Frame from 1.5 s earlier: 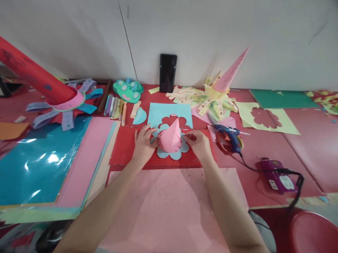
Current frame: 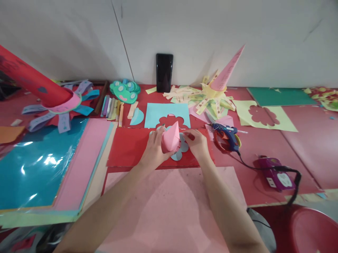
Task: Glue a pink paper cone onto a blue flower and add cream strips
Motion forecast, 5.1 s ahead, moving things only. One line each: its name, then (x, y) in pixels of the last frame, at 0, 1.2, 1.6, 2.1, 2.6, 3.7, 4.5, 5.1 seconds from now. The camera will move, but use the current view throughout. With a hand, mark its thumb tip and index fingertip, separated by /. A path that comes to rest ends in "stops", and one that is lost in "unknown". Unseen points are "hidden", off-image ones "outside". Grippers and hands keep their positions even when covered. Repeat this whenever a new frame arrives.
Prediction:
pink paper cone: (171, 138) (168, 133) (167, 128) stops
blue paper flower: (172, 143) (169, 140) (168, 138) stops
bunch of cream paper strips: (133, 110) (133, 110) (133, 110) (133, 110) (133, 110) (133, 110) (133, 104) (140, 113)
left hand: (174, 151)/(164, 125) (162, 144)/(159, 123) (153, 138)/(156, 125) (152, 137)/(153, 127) (128, 116)/(131, 113) unknown

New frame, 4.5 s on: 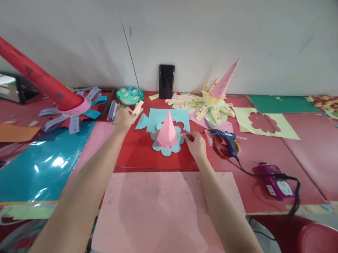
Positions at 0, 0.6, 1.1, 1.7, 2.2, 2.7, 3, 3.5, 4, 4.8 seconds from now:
bunch of cream paper strips: (137, 109) (143, 118) (126, 138) (129, 140) stops
cream paper strip: hidden hidden hidden (151, 138) (174, 149) (176, 160) stops
left hand: (135, 114)/(135, 115) (141, 125)/(138, 124) (125, 141)/(120, 144) (146, 143)/(146, 144) (170, 154)/(169, 158) (161, 152)/(161, 150) (162, 152)/(160, 148) (160, 150)/(161, 146) (160, 150)/(158, 140) (162, 149)/(160, 136)
right hand: (185, 135)/(185, 137) (186, 134)/(186, 136) (186, 135)/(185, 137) (188, 132)/(186, 134) (179, 143)/(180, 146) (177, 149)/(177, 152) (175, 150)/(174, 152) (177, 146)/(176, 148) (181, 142)/(181, 133) (180, 154)/(181, 142)

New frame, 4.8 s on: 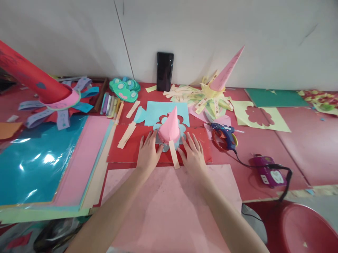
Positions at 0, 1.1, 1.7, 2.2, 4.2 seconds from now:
cream paper strip: (174, 155) (172, 156) (183, 149) (183, 149) (176, 151)
left hand: (161, 144)/(159, 131) (161, 146)/(159, 134) (161, 146)/(159, 134) (161, 146)/(159, 135) (174, 155)/(175, 153)
right hand: (180, 148)/(181, 136) (184, 172)/(170, 158) (223, 141)/(223, 136) (233, 133)/(231, 135) unknown

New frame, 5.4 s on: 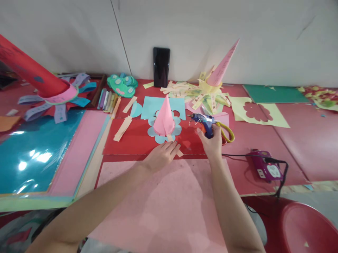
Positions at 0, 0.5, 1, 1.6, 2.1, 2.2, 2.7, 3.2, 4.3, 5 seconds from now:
cream paper strip: (174, 146) (164, 137) (160, 132) (169, 153) stops
blue hot glue gun: (205, 122) (206, 123) (198, 125) (197, 126) (189, 130) (188, 131) (187, 131) (187, 131) (228, 122) (219, 127)
left hand: (172, 150)/(179, 145) (162, 136)/(166, 133) (159, 131)/(160, 131) (165, 156)/(174, 154) (162, 153)/(166, 145) (163, 152)/(165, 145) (162, 151)/(165, 144) (162, 150)/(164, 144) (159, 149)/(164, 143) (157, 154)/(169, 153)
right hand: (198, 129)/(207, 126) (198, 129)/(208, 126) (192, 135)/(202, 128) (192, 135)/(201, 129) (188, 139)/(194, 132) (189, 139)/(194, 132) (191, 138)/(193, 132) (193, 139)/(193, 132) (231, 125)/(228, 131) (198, 144)/(197, 146)

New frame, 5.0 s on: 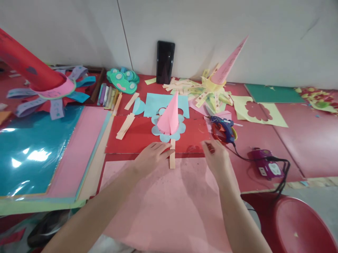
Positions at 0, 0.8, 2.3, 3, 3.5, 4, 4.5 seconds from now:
cream paper strip: (172, 154) (175, 154) (173, 138) (176, 143) (173, 146) stops
left hand: (162, 153)/(174, 151) (168, 154)/(175, 153) (169, 149)/(166, 154) (171, 155)/(168, 161) (166, 148)/(170, 143) stops
right hand: (204, 142)/(202, 145) (176, 150)/(176, 158) (175, 136)/(175, 139) (179, 131)/(178, 134) (174, 134)/(174, 138) (175, 134)/(176, 134) (176, 132)/(175, 134)

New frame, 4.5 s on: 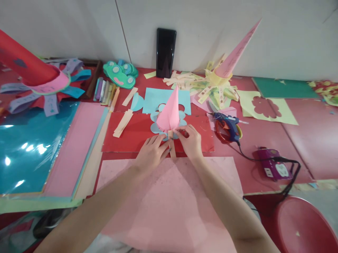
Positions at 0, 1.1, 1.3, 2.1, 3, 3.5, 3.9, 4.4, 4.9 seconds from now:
left hand: (168, 147)/(171, 143) (168, 144)/(168, 135) (167, 141)/(169, 134) (164, 136)/(169, 133) (162, 135)/(170, 132) (162, 135)/(171, 132) (168, 140)/(169, 132) stops

